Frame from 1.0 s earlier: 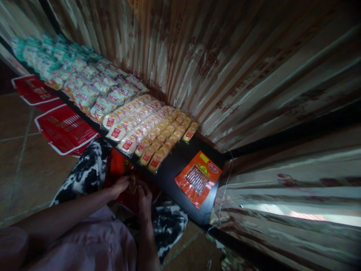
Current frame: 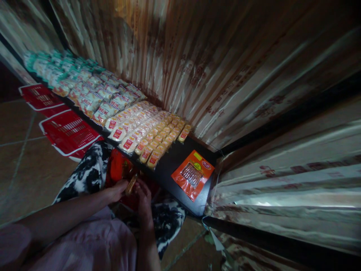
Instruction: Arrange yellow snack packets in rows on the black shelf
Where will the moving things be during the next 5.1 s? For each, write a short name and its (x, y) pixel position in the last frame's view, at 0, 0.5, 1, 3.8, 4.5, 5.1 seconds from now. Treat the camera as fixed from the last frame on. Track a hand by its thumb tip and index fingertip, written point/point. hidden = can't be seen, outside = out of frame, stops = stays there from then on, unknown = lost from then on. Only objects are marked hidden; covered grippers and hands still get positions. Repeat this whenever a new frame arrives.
yellow snack packet with red label: (130, 186) (130, 187) (132, 186) (138, 185) (139, 185) (153, 185)

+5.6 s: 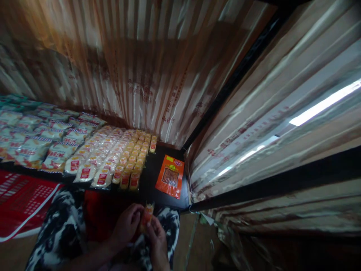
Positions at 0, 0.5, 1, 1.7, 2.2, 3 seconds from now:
yellow snack packet with red label: (147, 216) (149, 218) (152, 194) (155, 165) (155, 159) (154, 149)
left hand: (140, 213)/(144, 212) (141, 216)/(145, 216) (144, 202)/(148, 193) (154, 173)/(153, 167) (155, 166)/(154, 161) (156, 159)/(156, 154)
right hand: (148, 222)/(145, 213) (150, 223)/(148, 215) (152, 200)/(153, 194) (155, 172)/(154, 168) (156, 163)/(155, 160) (156, 150)/(156, 149)

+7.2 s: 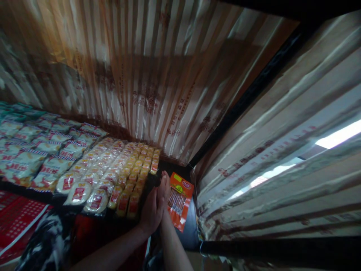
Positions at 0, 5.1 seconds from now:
left hand: (161, 199)/(159, 189) (112, 253)/(112, 248)

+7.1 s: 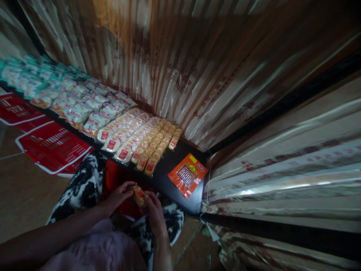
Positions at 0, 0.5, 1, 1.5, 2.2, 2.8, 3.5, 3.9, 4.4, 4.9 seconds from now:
yellow snack packet with red label: (139, 196) (137, 192) (135, 191) (138, 192) (152, 188) (162, 182) (165, 178) (166, 176) (168, 171) (169, 165)
left hand: (134, 191)/(135, 185) (134, 192)/(132, 194) (132, 194)/(133, 192) (135, 196)/(140, 193) (152, 195)/(153, 189) (158, 190)/(160, 185) (156, 189)/(160, 179) (157, 185)/(161, 177) (159, 183)/(162, 173) (163, 180)/(166, 167)
right hand: (146, 194)/(143, 195) (137, 199)/(139, 193) (134, 201)/(135, 195) (141, 198)/(139, 197) (155, 197)/(153, 194) (163, 191)/(162, 187) (165, 184)/(164, 180) (165, 182)/(166, 178) (167, 176)/(167, 174) unknown

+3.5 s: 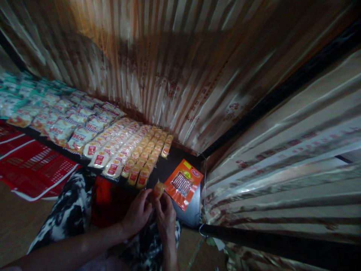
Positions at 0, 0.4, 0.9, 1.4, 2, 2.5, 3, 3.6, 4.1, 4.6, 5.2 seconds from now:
yellow snack packet with red label: (158, 190) (159, 188) (161, 182) (162, 174) (165, 168) (165, 165) (165, 162) (166, 158) (166, 155) stops
left hand: (149, 204)/(153, 192) (150, 200)/(155, 190) (152, 197)/(156, 185) (157, 192)/(159, 177) (160, 185)/(162, 171) (160, 183)/(163, 171) (160, 180)/(164, 168) (161, 177)/(165, 165) (162, 175)/(166, 162) stops
right hand: (158, 198)/(158, 193) (159, 195)/(160, 190) (161, 187)/(161, 184) unknown

